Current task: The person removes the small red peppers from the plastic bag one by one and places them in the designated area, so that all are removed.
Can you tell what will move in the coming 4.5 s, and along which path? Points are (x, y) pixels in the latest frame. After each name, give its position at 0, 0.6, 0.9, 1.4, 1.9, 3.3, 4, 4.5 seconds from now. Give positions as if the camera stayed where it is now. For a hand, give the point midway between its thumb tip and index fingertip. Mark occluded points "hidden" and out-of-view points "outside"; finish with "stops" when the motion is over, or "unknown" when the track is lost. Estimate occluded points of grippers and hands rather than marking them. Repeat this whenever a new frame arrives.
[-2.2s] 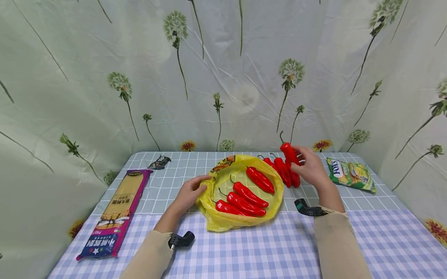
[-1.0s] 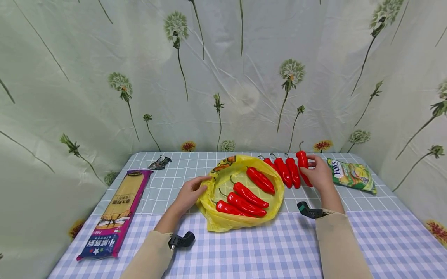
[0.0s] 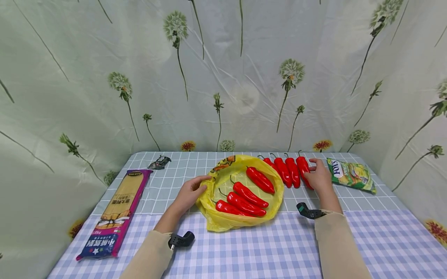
right hand: (307, 168) (304, 167) (304, 166) (296, 158) (270, 163) (244, 194) stops

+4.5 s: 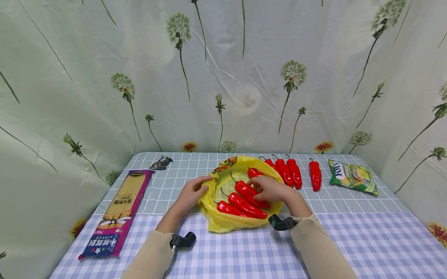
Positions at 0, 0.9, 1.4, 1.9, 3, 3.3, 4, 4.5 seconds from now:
red pepper: (249, 192) (258, 176) (268, 162) (286, 151) (304, 162) (305, 166) (306, 169) (305, 170)
right hand: (249, 195) (257, 175) (268, 161) (288, 149) (307, 160) (308, 164) (307, 169) (304, 166)

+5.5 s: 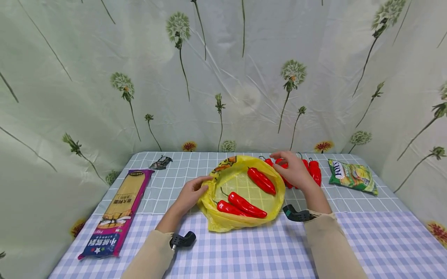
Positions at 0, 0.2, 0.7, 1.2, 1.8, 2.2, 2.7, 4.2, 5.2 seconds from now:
red pepper: (245, 205) (245, 205) (245, 205) (245, 205) (245, 205) (245, 205) (245, 205) (267, 184) (296, 196)
right hand: (270, 163) (261, 170) (247, 183) (242, 196) (240, 202) (240, 202) (241, 204) (264, 178) (294, 186)

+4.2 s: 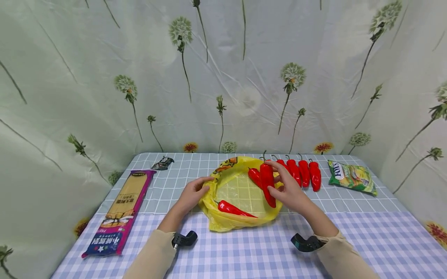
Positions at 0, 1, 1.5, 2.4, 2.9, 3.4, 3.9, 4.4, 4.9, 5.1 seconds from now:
red pepper: (267, 184) (296, 196) (294, 205) (294, 206) (298, 208) stops
right hand: (264, 178) (294, 186) (291, 194) (289, 197) (292, 189) (276, 179) (256, 183) (237, 196) (231, 205) (231, 207)

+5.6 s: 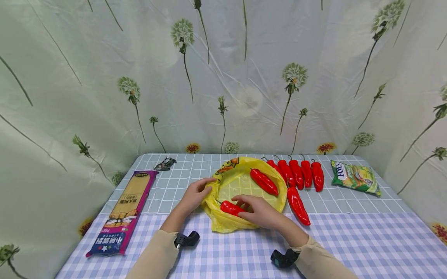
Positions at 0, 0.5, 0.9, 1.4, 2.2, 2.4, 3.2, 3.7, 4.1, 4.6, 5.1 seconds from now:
red pepper: (233, 209) (237, 208) (244, 200) (251, 193) (269, 186) (274, 184) (298, 185) (305, 191) (308, 197) (309, 202) (310, 203)
right hand: (232, 209) (235, 207) (240, 197) (246, 186) (266, 178) (271, 176) (292, 174) (300, 180) (303, 186) (304, 192) (305, 194)

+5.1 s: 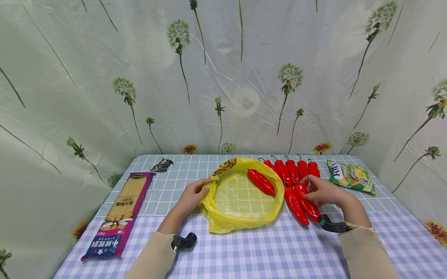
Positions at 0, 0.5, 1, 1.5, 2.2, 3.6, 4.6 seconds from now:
right hand: (302, 194) (302, 197) (301, 194) (299, 186) (287, 172) (252, 178) (249, 184)

